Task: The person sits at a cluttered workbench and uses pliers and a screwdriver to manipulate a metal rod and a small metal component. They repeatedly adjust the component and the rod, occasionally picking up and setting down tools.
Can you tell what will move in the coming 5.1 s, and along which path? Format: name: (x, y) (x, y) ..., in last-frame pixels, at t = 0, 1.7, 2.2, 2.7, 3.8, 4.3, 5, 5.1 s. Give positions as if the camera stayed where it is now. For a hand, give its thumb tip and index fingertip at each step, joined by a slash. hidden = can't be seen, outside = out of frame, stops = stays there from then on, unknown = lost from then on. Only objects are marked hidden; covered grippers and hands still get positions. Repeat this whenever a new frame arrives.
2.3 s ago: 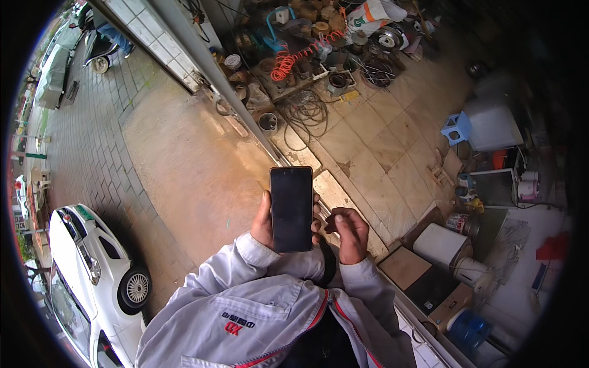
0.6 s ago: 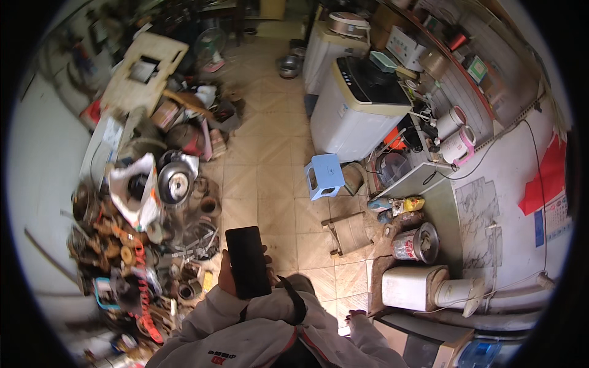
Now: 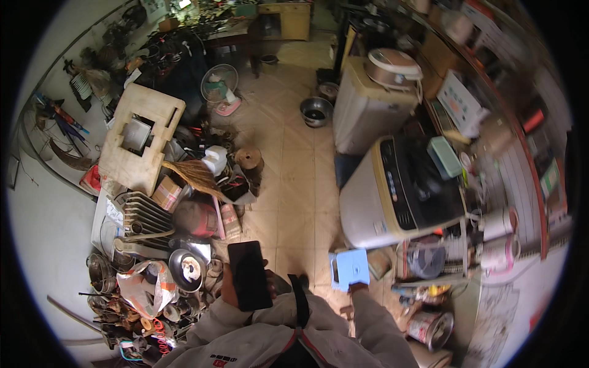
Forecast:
black smartphone: (249, 275) (256, 0) outside outside (231, 0) (211, 13) (203, 20) (204, 21)
left hand: (224, 261)/(265, 262) (251, 13)/(262, 13) (259, 10)/(267, 9) (249, 7)/(254, 7) (234, 9)/(234, 11) stops
right hand: (346, 289)/(349, 288) (304, 67)/(307, 70) (303, 36)/(304, 37) (264, 7)/(263, 9) (236, 9)/(236, 10) (213, 17)/(213, 19) (205, 22)/(205, 23) (206, 22)/(206, 24)

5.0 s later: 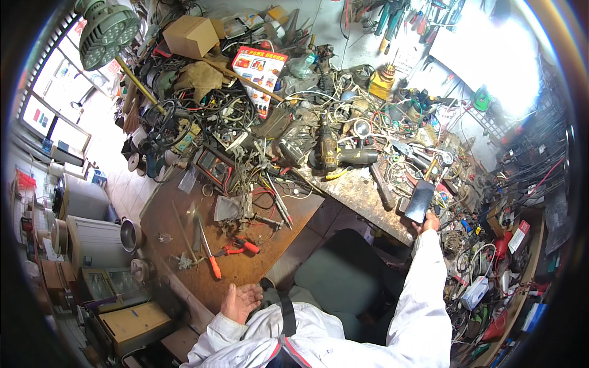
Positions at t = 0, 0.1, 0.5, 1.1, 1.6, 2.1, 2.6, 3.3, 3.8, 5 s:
metal valve with long brass rod: (188, 256) (188, 256) (188, 256) (188, 256) (191, 258) (189, 261) (189, 263) (197, 270) stops
wire-rimmed eyeglasses: (164, 238) (164, 238) (164, 238) (164, 238) (164, 238) (164, 238) (164, 238) (164, 238) (162, 237) (314, 272)
left hand: (229, 284)/(252, 287) (228, 284)/(252, 288) (222, 287)/(239, 288) (206, 277)/(203, 276) (201, 266)/(188, 258) (197, 268)/(186, 263) (191, 265)/(180, 261) (203, 271)/(192, 269) (210, 271)/(199, 269) (295, 277)/(296, 272)
right hand: (429, 211)/(427, 209) (429, 215)/(428, 214) (368, 248)/(366, 246) (250, 268)/(253, 266) (234, 274)/(237, 269) (244, 259)/(237, 252) (237, 250)/(225, 243) (173, 235)/(170, 227) (163, 238)/(157, 230) (290, 264)/(296, 275)

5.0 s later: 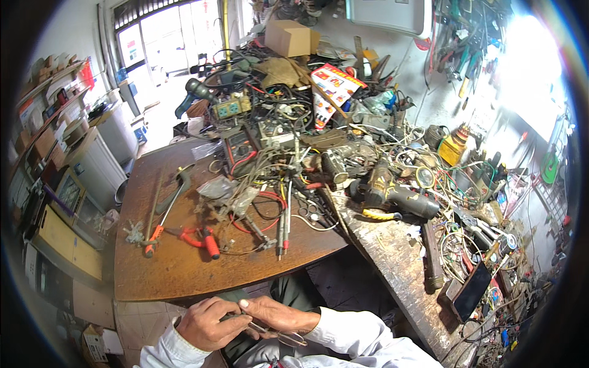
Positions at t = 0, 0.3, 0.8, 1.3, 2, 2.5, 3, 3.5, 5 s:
metal valve with long brass rod: (140, 234) (140, 234) (140, 234) (140, 234) (140, 234) (140, 234) (140, 234) (140, 234) (136, 197)
wire-rimmed eyeglasses: (276, 335) (283, 331) (249, 311) (239, 312) (170, 302) hidden hidden hidden hidden
left hand: (243, 324)/(249, 317) (243, 319)/(247, 313) (219, 306)/(215, 301) (204, 302)/(199, 294) (131, 307)/(123, 298) outside/(102, 366) unknown
right hand: (247, 299)/(246, 324) (249, 302)/(251, 322) (271, 313)/(268, 306) (277, 302)/(276, 293) (231, 273)/(236, 264) unknown

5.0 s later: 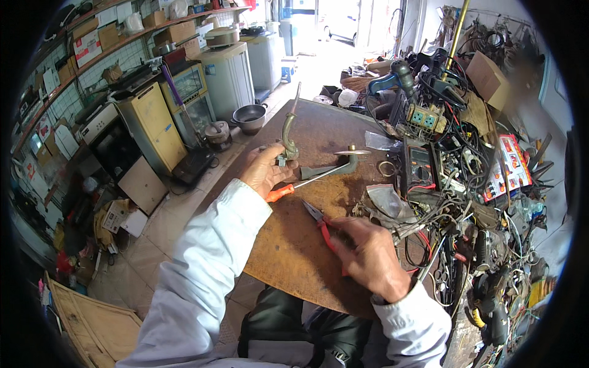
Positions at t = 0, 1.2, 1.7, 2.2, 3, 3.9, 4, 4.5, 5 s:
metal valve with long brass rod: (287, 149) (238, 198) (230, 228) (197, 218) (181, 249) (214, 237) (212, 236) (214, 241) (215, 240)
orange-handled screwdriver: (293, 188) (294, 207) (234, 230) (236, 203) (173, 271) (164, 215) (160, 210) (155, 202) (157, 201)
left hand: (281, 146)/(285, 145) (234, 193)/(240, 196) (229, 221)/(233, 229) (199, 202)/(205, 223) (183, 243)/(187, 256) (214, 233)/(211, 242) (210, 232)/(208, 235) (208, 236)/(206, 237) (208, 238)/(207, 235)
right hand: (337, 240)/(339, 225) (303, 240)/(312, 198) (229, 265)/(248, 247) (229, 235)/(248, 217) (163, 302)/(189, 291) (152, 237)/(174, 237) (148, 232)/(170, 232) (143, 224)/(164, 228) (146, 223)/(166, 227)

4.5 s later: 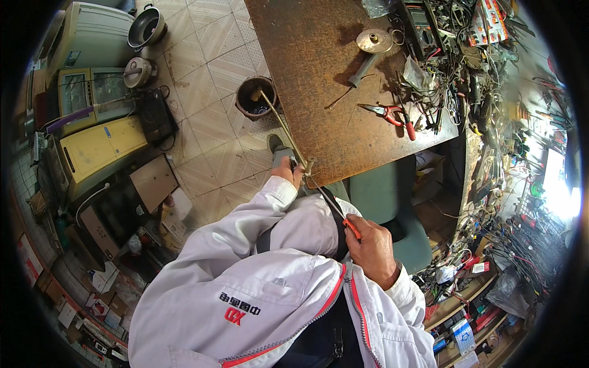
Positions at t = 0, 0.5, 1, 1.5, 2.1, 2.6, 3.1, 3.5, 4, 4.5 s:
metal valve with long brass rod: (300, 161) (301, 160) (305, 161) (304, 162) (303, 168) (301, 162) (302, 167) (304, 172) stops
right hand: (350, 231)/(350, 217) (350, 229)/(351, 215) (351, 222)/(349, 212) (351, 224)/(349, 215) (354, 236)/(350, 214) (353, 220)/(352, 203) (354, 222)/(350, 217) stops

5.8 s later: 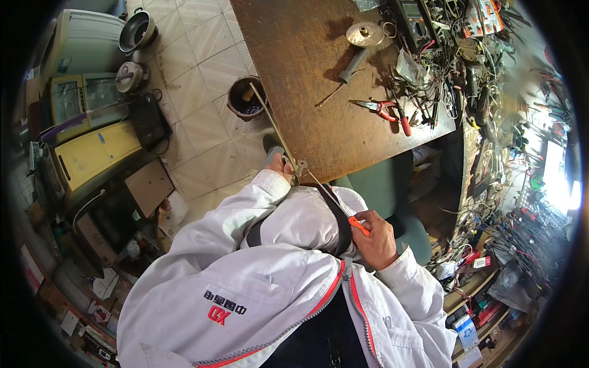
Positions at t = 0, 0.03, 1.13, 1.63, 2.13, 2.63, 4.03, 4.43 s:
metal valve with long brass rod: (292, 162) (292, 162) (284, 171) (287, 170) (296, 166) (305, 168) stops
orange-handled screwdriver: (350, 218) (350, 218) (343, 215) (343, 213) (346, 198) (349, 199) (347, 189) (341, 180)
left hand: (293, 162)/(282, 159) (292, 163)/(282, 160) (284, 166)/(277, 164) (285, 166)/(274, 165) (296, 167)/(281, 167) (301, 169)/(288, 170) (303, 168)/(291, 173) (303, 170)/(295, 175)
right hand: (354, 228)/(356, 215) (354, 228)/(356, 216) (351, 224)/(346, 212) (352, 223)/(348, 207) (355, 213)/(351, 198) (362, 212)/(352, 196) (351, 196)/(349, 189) (346, 184)/(345, 178)

